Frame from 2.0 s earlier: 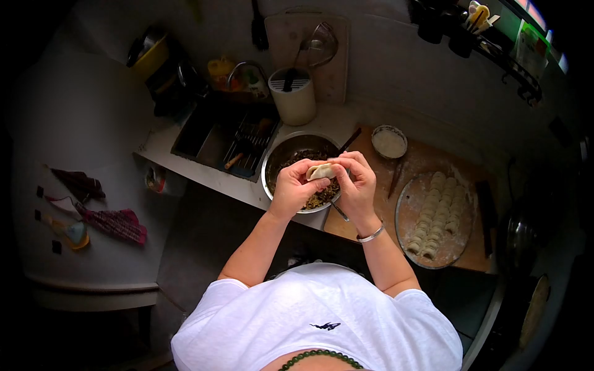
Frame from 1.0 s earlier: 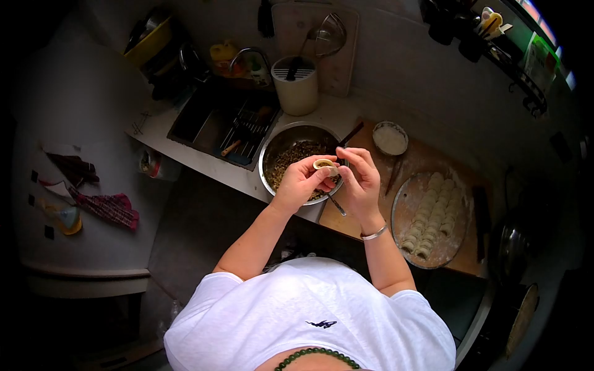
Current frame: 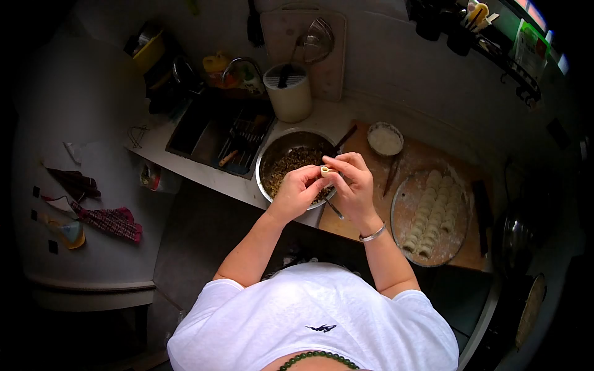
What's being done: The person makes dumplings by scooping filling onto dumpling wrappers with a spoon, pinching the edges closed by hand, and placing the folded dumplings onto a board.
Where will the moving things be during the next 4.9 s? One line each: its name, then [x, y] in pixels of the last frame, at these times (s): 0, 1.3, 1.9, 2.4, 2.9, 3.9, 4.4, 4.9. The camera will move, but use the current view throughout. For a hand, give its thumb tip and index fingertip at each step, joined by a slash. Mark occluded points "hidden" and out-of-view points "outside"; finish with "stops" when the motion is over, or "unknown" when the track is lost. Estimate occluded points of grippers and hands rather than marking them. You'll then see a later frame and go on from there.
crescent-shaped dumpling: [326, 172] [334, 166] [341, 143] [376, 162] [391, 177] [395, 193] [394, 200] [392, 207]
left hand: [328, 180]/[331, 176] [330, 164]/[337, 164] [337, 143]/[341, 141] [377, 165]/[379, 161] [393, 182]/[394, 178] [401, 194]/[401, 191] [399, 198]/[402, 198] [396, 205]/[396, 206]
right hand: [328, 171]/[330, 165] [387, 144]/[390, 144] [386, 142]/[393, 145] [392, 168]/[389, 165] [408, 180]/[406, 181] [405, 189]/[402, 188] unknown

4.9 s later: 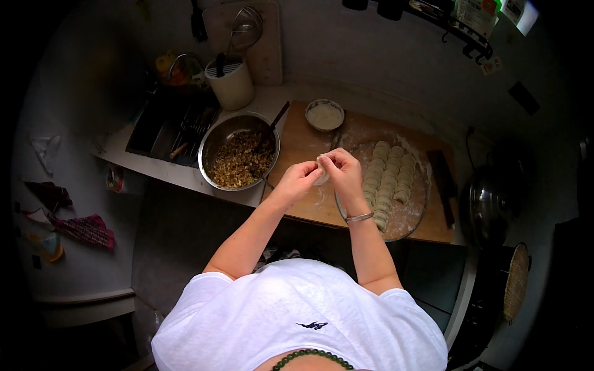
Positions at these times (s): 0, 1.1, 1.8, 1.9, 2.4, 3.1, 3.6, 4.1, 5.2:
crescent-shaped dumpling: [321, 174] [382, 214] [400, 203] stops
round dumpling wrapper / dumpling: [300, 177] [300, 177] [300, 177] [300, 177] [296, 176] [301, 172] [214, 204] stops
metal spoon: [265, 180] [265, 180] [265, 180] [265, 180] [265, 180] [265, 180] [245, 165] [221, 176] [239, 171]
left hand: [322, 170]/[324, 173] [384, 216]/[387, 216] [334, 208]/[336, 203] [327, 209]/[329, 203] [293, 214]/[298, 210] [281, 158]/[301, 152] [200, 195]/[213, 190] [200, 192]/[211, 186] [198, 191]/[209, 186]
right hand: [325, 157]/[323, 159] [385, 218]/[388, 214] [405, 208]/[408, 196] [412, 207]/[419, 197] [291, 182]/[295, 178] [318, 166]/[318, 160] [252, 166]/[252, 163] [218, 176]/[218, 172] [244, 158]/[238, 166]

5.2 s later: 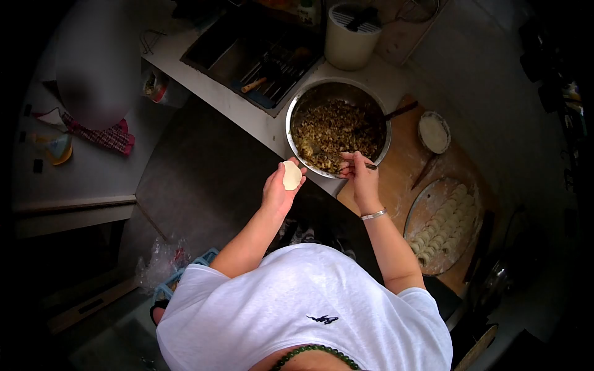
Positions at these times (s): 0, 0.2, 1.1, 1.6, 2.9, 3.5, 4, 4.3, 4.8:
round dumpling wrapper / dumpling: [291, 175] [285, 166] [336, 125] [336, 129] [337, 123] [341, 134] [337, 135] [340, 135] [338, 130]
metal spoon: [340, 159] [345, 150] [359, 146] [363, 154] [353, 149] [364, 162] [389, 142] [361, 156] [363, 150]
left hand: [280, 162]/[294, 158] [275, 154]/[288, 149] [318, 113]/[338, 108] [321, 112]/[345, 109] [317, 112]/[339, 104] [319, 110]/[352, 120] [318, 113]/[350, 121] [320, 113]/[352, 120] [317, 111]/[347, 115]
right hand: [357, 152]/[344, 156] [369, 147]/[354, 149] [364, 185]/[364, 172] [368, 193]/[368, 178] [354, 186]/[357, 170] [376, 196]/[371, 184] [390, 172]/[393, 158] [365, 191]/[365, 178] [370, 187]/[370, 173]

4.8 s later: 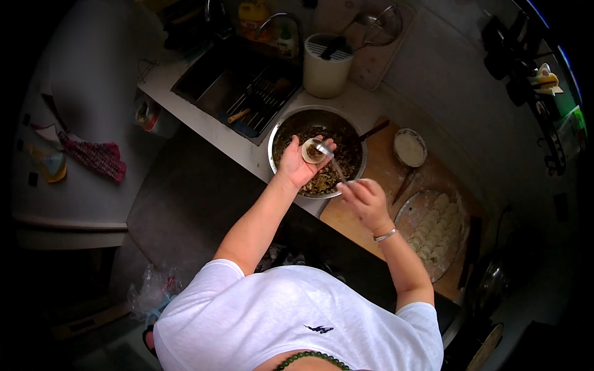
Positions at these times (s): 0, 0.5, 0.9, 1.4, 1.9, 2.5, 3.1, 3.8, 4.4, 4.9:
round dumpling wrapper / dumpling: [314, 151] [312, 152] [351, 171] [370, 175] [360, 176] [349, 174] [349, 154] [361, 162] [364, 169] [368, 172]
metal spoon: [336, 166] [339, 184] [339, 195] stops
left hand: [295, 135]/[321, 137] [300, 136]/[320, 135] [337, 149]/[361, 151] [373, 170]/[383, 164] [367, 167]/[377, 165] [360, 183]/[370, 144] [349, 161]/[351, 142] [360, 168]/[364, 151] [366, 177]/[371, 157] [373, 181]/[380, 164]
right hand: [346, 200]/[343, 186] [339, 203]/[339, 196] [363, 194]/[364, 188] [374, 192]/[378, 189] [366, 176]/[376, 171] [362, 179]/[366, 171] [375, 175]/[386, 153] [375, 170]/[378, 164] [380, 175]/[385, 165] [378, 177]/[385, 172]

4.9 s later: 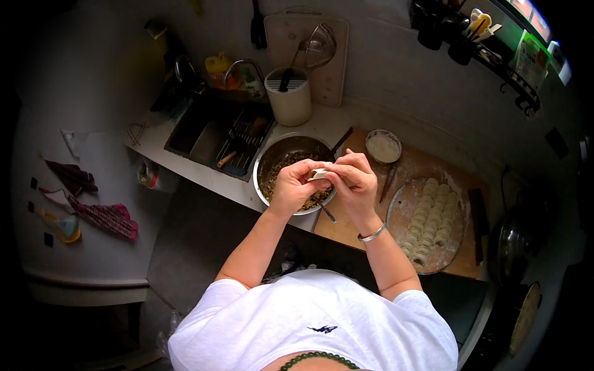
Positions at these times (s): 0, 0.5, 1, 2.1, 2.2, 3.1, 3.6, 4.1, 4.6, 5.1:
round dumpling wrapper / dumpling: [319, 173] [318, 169] [298, 172] [297, 175] [297, 176] [308, 164] [318, 176] [314, 178] [312, 173] [286, 152]
left hand: [328, 179]/[330, 164] [323, 176]/[323, 160] [308, 175]/[308, 164] [301, 177]/[306, 168] [299, 177]/[305, 168] [312, 168]/[315, 152] [323, 181]/[327, 166] [316, 185]/[322, 175] [314, 178]/[317, 176] [282, 155]/[286, 152]
right hand: [328, 174]/[331, 168] [349, 153]/[349, 142] [307, 179]/[309, 163] [368, 149]/[372, 152] [374, 150]/[379, 151] [353, 146]/[352, 141] [323, 180]/[324, 169] [317, 179]/[316, 173] [308, 164]/[311, 161] [313, 158]/[311, 155]

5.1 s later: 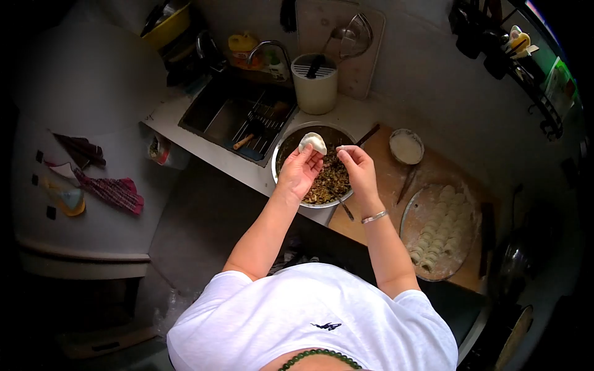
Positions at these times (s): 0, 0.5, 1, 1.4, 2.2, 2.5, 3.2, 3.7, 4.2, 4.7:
round dumpling wrapper / dumpling: [313, 143] [316, 146] [326, 151] [331, 155] [339, 166] [358, 177] [401, 222] [432, 254] [449, 259] [451, 257]
left hand: [308, 145]/[313, 142] [314, 150]/[314, 146] [322, 154]/[325, 150] [328, 158]/[330, 154] [338, 166]/[341, 162] [355, 170]/[362, 173] [405, 218]/[404, 222] [434, 255]/[433, 253] [442, 273]/[445, 265] [402, 251]/[402, 245]
right hand: [340, 152]/[338, 149] [332, 152]/[331, 151] [341, 149]/[343, 149] [345, 150]/[345, 150] [348, 157]/[347, 158] [368, 163]/[366, 165] [408, 207]/[406, 208] [428, 260]/[432, 246] [455, 263]/[456, 260] [451, 263]/[459, 259]

